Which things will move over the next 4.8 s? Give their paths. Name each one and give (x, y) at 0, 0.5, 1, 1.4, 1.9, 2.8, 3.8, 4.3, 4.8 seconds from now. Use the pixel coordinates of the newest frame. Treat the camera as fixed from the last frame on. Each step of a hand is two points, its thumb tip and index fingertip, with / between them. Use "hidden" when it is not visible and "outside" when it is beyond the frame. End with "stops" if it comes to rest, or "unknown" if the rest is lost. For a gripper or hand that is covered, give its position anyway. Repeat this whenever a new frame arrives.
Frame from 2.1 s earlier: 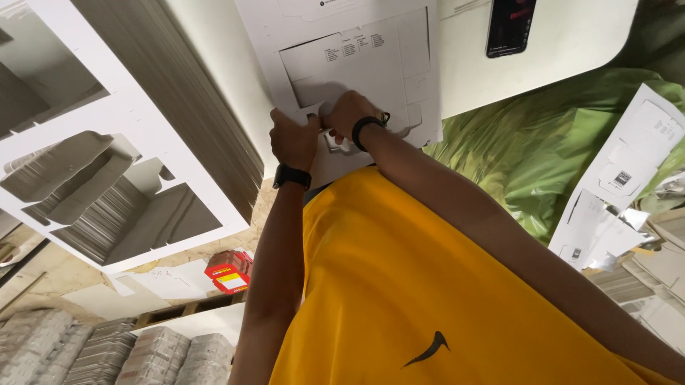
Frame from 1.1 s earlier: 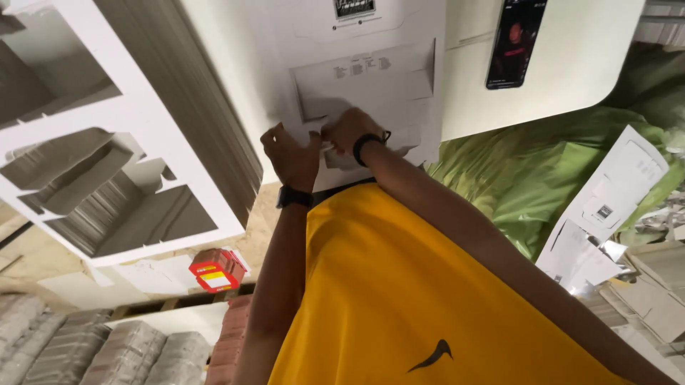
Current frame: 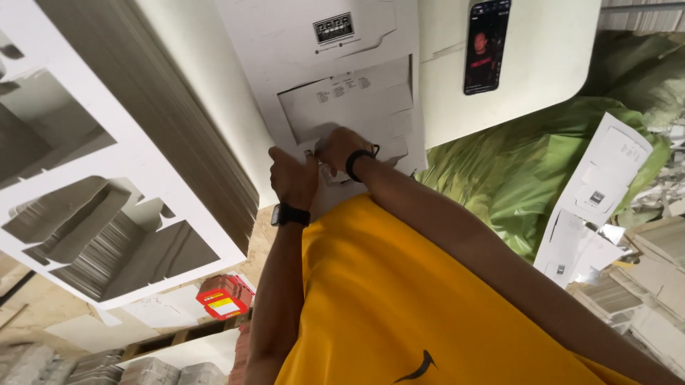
stack of white die-cut cardboard sheets: (338, 62) (329, 66) (333, 66) (331, 71) stops
bunch of white printed box cutouts: (351, 118) (343, 123) (349, 125) (343, 131) (349, 134) stops
left hand: (310, 156)/(287, 153) (303, 163)/(271, 158) (307, 162)/(278, 148) (304, 171)/(285, 161) (301, 173)/(267, 160) (400, 103)/(332, 73) (401, 104)/(325, 78) (402, 138)/(352, 89) (408, 141)/(352, 89)
right hand: (326, 166)/(338, 171) (312, 162)/(318, 168) (398, 131)/(408, 134) (404, 126)/(414, 131) (412, 128)/(425, 128) (401, 132)/(420, 147) (411, 131)/(419, 121) (417, 129)/(416, 135) (407, 131)/(418, 130)

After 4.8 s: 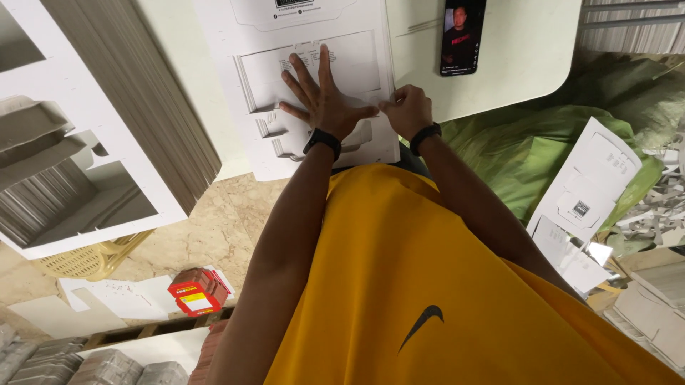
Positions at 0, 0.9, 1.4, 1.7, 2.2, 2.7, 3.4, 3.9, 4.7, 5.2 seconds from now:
stack of white die-cut cardboard sheets: (302, 30) (301, 29) (301, 24) (304, 20) (304, 23) (300, 19) (299, 26) (290, 38) (303, 33) (343, 41)
bunch of white printed box cutouts: (316, 94) (311, 97) (311, 93) (314, 93) (315, 93) (313, 94) (314, 95) (372, 151) outside outside
left hand: (379, 113)/(320, 47) (371, 106)/(321, 48) (371, 115)/(322, 45) (373, 111)/(322, 46) (379, 104)/(320, 49) (354, 180)/(344, 123) (322, 164)/(328, 137) (325, 149)/(329, 118) (320, 172)/(320, 163) (346, 146)/(334, 118)
right hand: (380, 104)/(391, 105) (369, 97)/(386, 114) (369, 98)/(388, 118) (363, 92)/(369, 106) (380, 118)/(386, 118) (389, 138)/(390, 135) (346, 145)/(343, 149) (393, 177)/(399, 169) unknown

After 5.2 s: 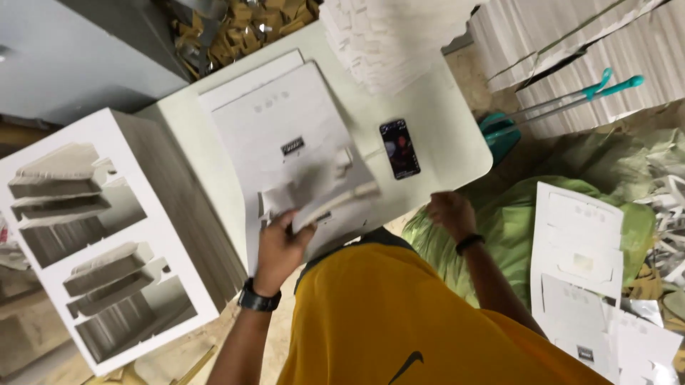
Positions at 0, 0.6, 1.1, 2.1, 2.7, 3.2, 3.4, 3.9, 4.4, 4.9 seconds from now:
stack of white die-cut cardboard sheets: (300, 169) (329, 202) (304, 160) (308, 182) (290, 246) (299, 223) (300, 217) (302, 212) (324, 204) (297, 217)
left hand: (313, 226)/(306, 212) (238, 185)/(267, 157) (252, 384)/(277, 258) outside/(163, 246) (241, 271)/(234, 200) (336, 235)/(329, 218) (334, 229)/(325, 213) (334, 231)/(314, 211) (324, 223)/(312, 206) (321, 223)/(311, 211)
right hand: (430, 199)/(431, 198) (349, 234)/(361, 204) (357, 203)/(366, 173) (362, 209)/(382, 175) (413, 247)/(417, 247) (365, 243)/(365, 242) (356, 238)/(354, 237) (418, 248)/(427, 235) (434, 249)/(440, 232) (426, 247)/(429, 230)

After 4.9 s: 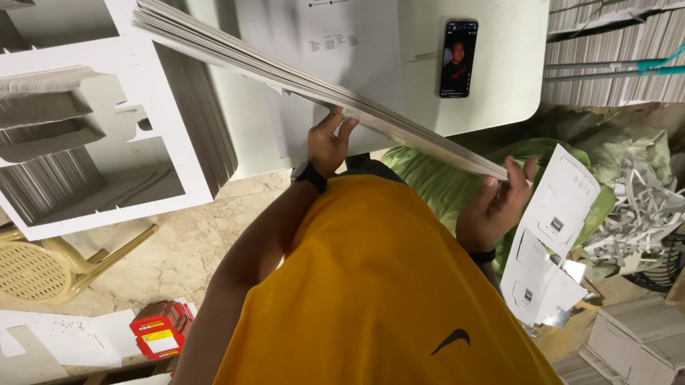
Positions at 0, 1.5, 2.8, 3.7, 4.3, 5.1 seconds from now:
stack of white die-cut cardboard sheets: (337, 105) (381, 36) (330, 62) stops
left hand: (353, 122)/(344, 103) (333, 46)/(325, 7) (284, 83)/(272, 76) (277, 89)/(266, 89) (279, 117)/(267, 113) (296, 146)/(282, 147)
right hand: (496, 181)/(511, 164) (459, 143)/(467, 130) (390, 120)/(396, 117) (285, 86)/(297, 105) (287, 83)/(295, 102) (297, 155)/(316, 164)

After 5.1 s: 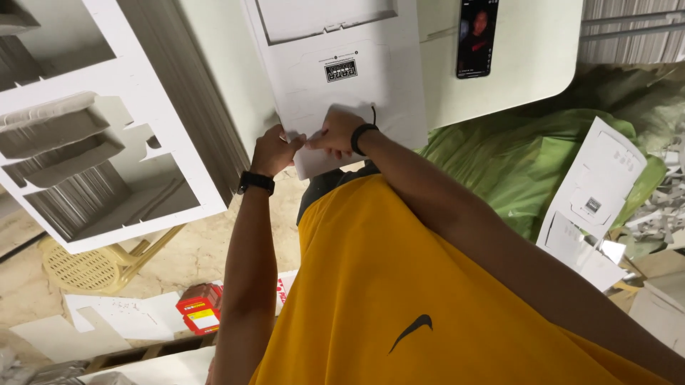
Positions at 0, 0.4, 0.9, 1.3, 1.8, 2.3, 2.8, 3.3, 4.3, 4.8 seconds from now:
stack of white die-cut cardboard sheets: (336, 45) (335, 44) (331, 44) (330, 40) (327, 45) (337, 54) (334, 64) (338, 68) (333, 60) (332, 57)
left hand: (307, 138)/(293, 139) (304, 140)/(287, 138) (301, 139)/(289, 139) (306, 134)/(295, 137) (302, 157)/(305, 154) (296, 175)/(311, 158) (307, 167)/(324, 165) (295, 168)/(313, 164) (375, 145)/(390, 78) (398, 146)/(374, 70)
right hand: (308, 149)/(328, 156) (303, 147)/(321, 151) (304, 144)/(315, 150) (307, 143)/(319, 148) (299, 148)/(314, 152) (346, 147)/(361, 149) (340, 150)/(352, 147) (340, 148)/(355, 146) (410, 137)/(405, 151) (408, 135)/(424, 146)

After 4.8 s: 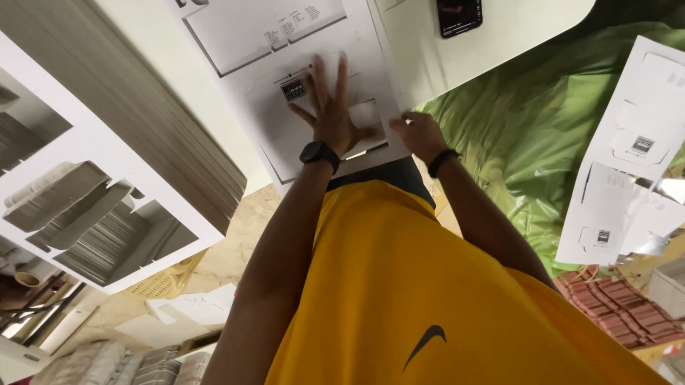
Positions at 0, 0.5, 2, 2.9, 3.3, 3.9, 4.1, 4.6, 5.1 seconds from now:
stack of white die-cut cardboard sheets: (289, 60) (290, 72) (294, 50) (279, 54) (279, 54) (278, 53) (277, 52) (272, 52) (278, 50)
left hand: (386, 135)/(339, 61) (373, 117)/(322, 49) (368, 110)/(318, 36) (341, 106)/(299, 39) (337, 60)/(252, 34) (338, 56)/(245, 37) stops
right hand: (391, 125)/(410, 134) (371, 112)/(381, 126) (390, 55)/(381, 99) (357, 58)/(374, 56) (361, 65)/(374, 67) (348, 47)/(357, 44) (350, 51)/(364, 57) (353, 51)/(367, 64) (361, 60)/(374, 35)

